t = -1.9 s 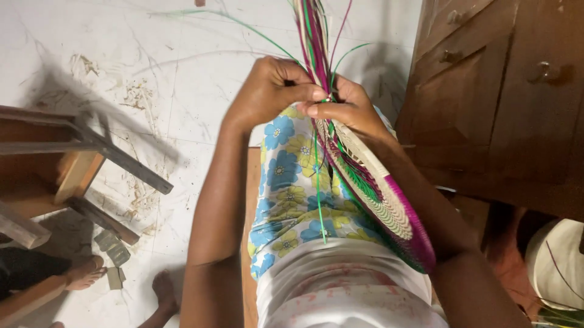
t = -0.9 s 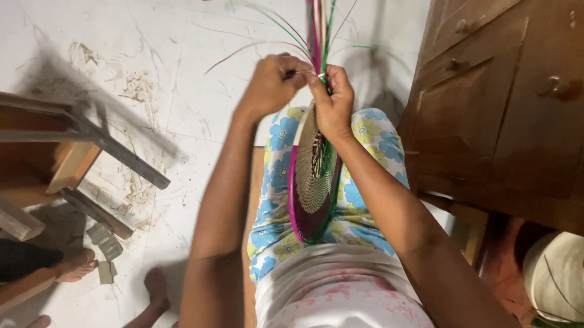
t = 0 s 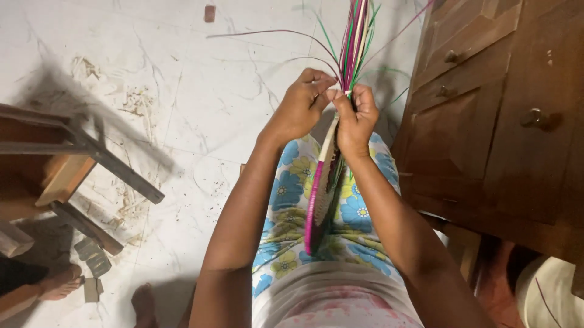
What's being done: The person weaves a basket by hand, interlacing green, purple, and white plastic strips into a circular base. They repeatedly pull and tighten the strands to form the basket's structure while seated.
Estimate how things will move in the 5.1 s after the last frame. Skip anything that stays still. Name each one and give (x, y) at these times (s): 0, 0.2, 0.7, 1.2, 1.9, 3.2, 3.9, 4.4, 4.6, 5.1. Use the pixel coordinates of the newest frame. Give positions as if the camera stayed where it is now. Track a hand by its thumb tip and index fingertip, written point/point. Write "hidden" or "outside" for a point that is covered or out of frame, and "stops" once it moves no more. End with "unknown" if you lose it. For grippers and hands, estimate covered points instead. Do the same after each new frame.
round woven basket piece with green, purple and white strips: (326, 173) (319, 178) (322, 178) (322, 183) (326, 183) (321, 181) (314, 179) (307, 174) (314, 165) (327, 172)
left hand: (334, 92)/(339, 85) (331, 92)/(336, 88) (322, 104)/(326, 108) (313, 102)/(317, 98) (319, 100)/(323, 104) (315, 104)/(312, 103) (314, 102)/(306, 109) (301, 84)/(290, 88) (306, 90)/(302, 93) (339, 107)/(341, 105)
right hand: (337, 91)/(342, 92) (329, 92)/(335, 91) (324, 102)/(326, 103) (319, 114)/(320, 104) (333, 45)/(334, 48) (319, 121)/(325, 114) (398, 5)/(374, 61) (300, 123)/(313, 104) (301, 130)/(320, 112) (349, 112)/(371, 80)

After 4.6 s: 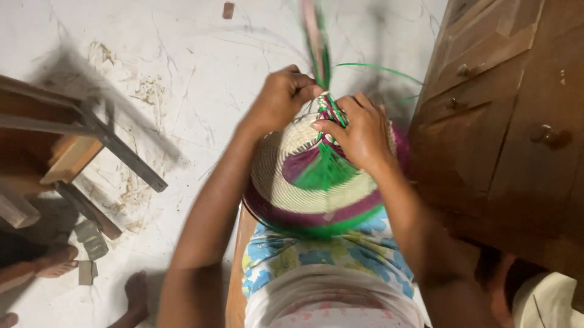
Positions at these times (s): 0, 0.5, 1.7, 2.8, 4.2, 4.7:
round woven basket piece with green, purple and white strips: (324, 164) (337, 172) (338, 172) (340, 173) (359, 174) (363, 172)
left hand: (324, 89)/(319, 93) (353, 109)/(355, 107) (351, 107)/(356, 103) (356, 109)/(358, 107) (362, 107)/(362, 113) (362, 105)/(356, 111)
right hand: (314, 128)/(335, 113) (364, 114)/(388, 85) (369, 95)/(376, 79) (358, 126)/(359, 121) (362, 50)/(364, 58) (367, 196)/(364, 194)

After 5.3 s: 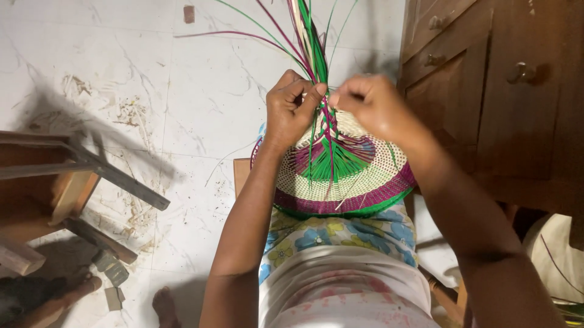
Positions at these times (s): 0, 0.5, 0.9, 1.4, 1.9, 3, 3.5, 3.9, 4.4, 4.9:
round woven basket piece with green, purple and white strips: (334, 157) (340, 157) (338, 158) (353, 164) (358, 171) (311, 171) stops
left hand: (325, 86)/(318, 99) (333, 87)/(320, 102) (330, 84)/(315, 100) (350, 92)/(329, 106) (335, 95)/(318, 113) (302, 91)/(299, 103) (296, 87)/(277, 112) (299, 89)/(288, 110) (302, 94)/(290, 107) (302, 97)/(289, 105)
right hand: (331, 98)/(333, 102) (352, 30)/(347, 38) (342, 136)/(342, 134) (368, 67)/(363, 67) (320, 130)/(322, 90) (319, 67)/(316, 73) (307, 79)/(309, 72) (285, 79)/(286, 81) (310, 107)/(310, 107) (302, 89)/(300, 91)

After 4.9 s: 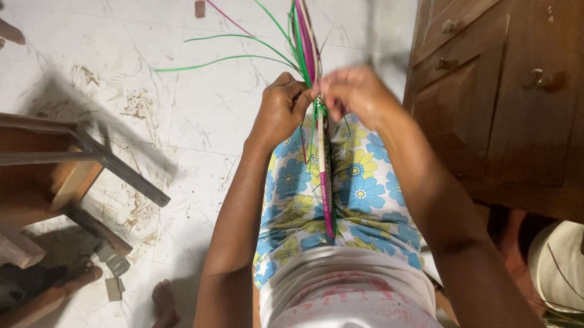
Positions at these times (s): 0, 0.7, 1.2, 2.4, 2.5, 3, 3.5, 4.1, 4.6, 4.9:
round woven basket piece with green, purple and white strips: (325, 170) (324, 172) (322, 172) (310, 168) (305, 164) (331, 156) (337, 158) (347, 160) (349, 159) (366, 169)
left hand: (319, 94)/(306, 102) (319, 93)/(301, 102) (314, 93)/(298, 100) (295, 94)/(282, 102) (293, 90)/(280, 99) (313, 91)/(311, 88) (330, 87)/(329, 91) (334, 85)/(324, 91) (344, 89)/(333, 91) (347, 86)/(330, 97)
right hand: (320, 86)/(318, 89) (328, 122)/(330, 129) (322, 99)/(322, 93) (295, 117)/(294, 108) (292, 113)/(297, 102) (307, 112)/(323, 103) (351, 72)/(357, 56) (312, 158)/(316, 157) (344, 83)/(347, 87) (445, 43)/(427, 40)

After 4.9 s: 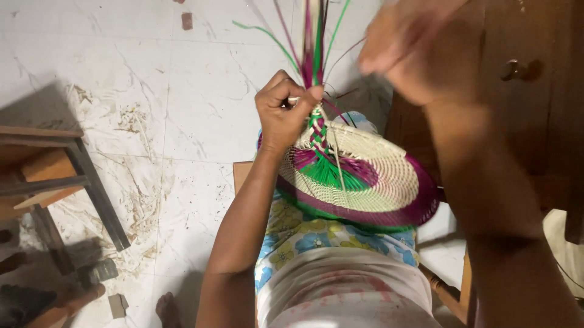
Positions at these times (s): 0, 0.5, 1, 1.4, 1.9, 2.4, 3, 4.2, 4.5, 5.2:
round woven basket piece with green, purple and white strips: (347, 169) (344, 179) (305, 171) (309, 173) (309, 172) (306, 170) stops
left hand: (322, 90)/(306, 102) (304, 91)/(299, 96) (295, 87)/(286, 101) (288, 104)/(289, 102) (294, 94)/(292, 96) (294, 92)/(288, 100) (284, 91)/(272, 107) (292, 90)/(274, 107) (289, 86)/(270, 106) (293, 92)/(282, 100)
right hand: (407, 43)/(390, 41) (295, 111)/(307, 81) (291, 97)/(300, 87) (297, 99)/(297, 93) (296, 96)/(299, 92) (300, 94)/(301, 85) (276, 73)/(277, 75) (276, 22)/(279, 20) (286, 52)/(286, 41) (296, 88)/(299, 93)

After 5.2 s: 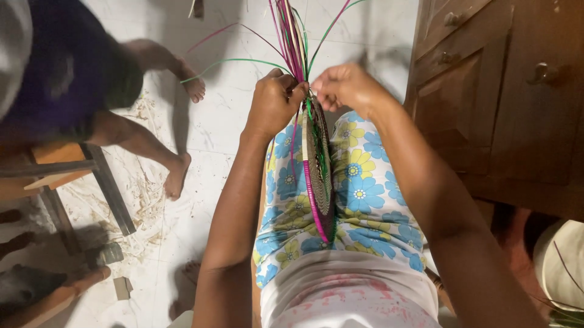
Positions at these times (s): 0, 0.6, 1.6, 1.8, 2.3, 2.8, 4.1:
round woven basket piece with green, purple and white strips: (318, 168) (314, 169) (331, 159) (331, 158) (337, 160) stops
left hand: (310, 87)/(298, 95) (299, 86)/(290, 96) (317, 81)/(314, 81) (321, 81)/(318, 83) (319, 79)/(318, 81) (330, 81)/(328, 88) (337, 80)/(329, 89)
right hand: (313, 83)/(316, 88) (299, 120)/(300, 84) (308, 103)/(331, 83) (327, 54)/(323, 28) (314, 135)/(310, 135) (335, 87)/(333, 92) (393, 206)/(373, 190)

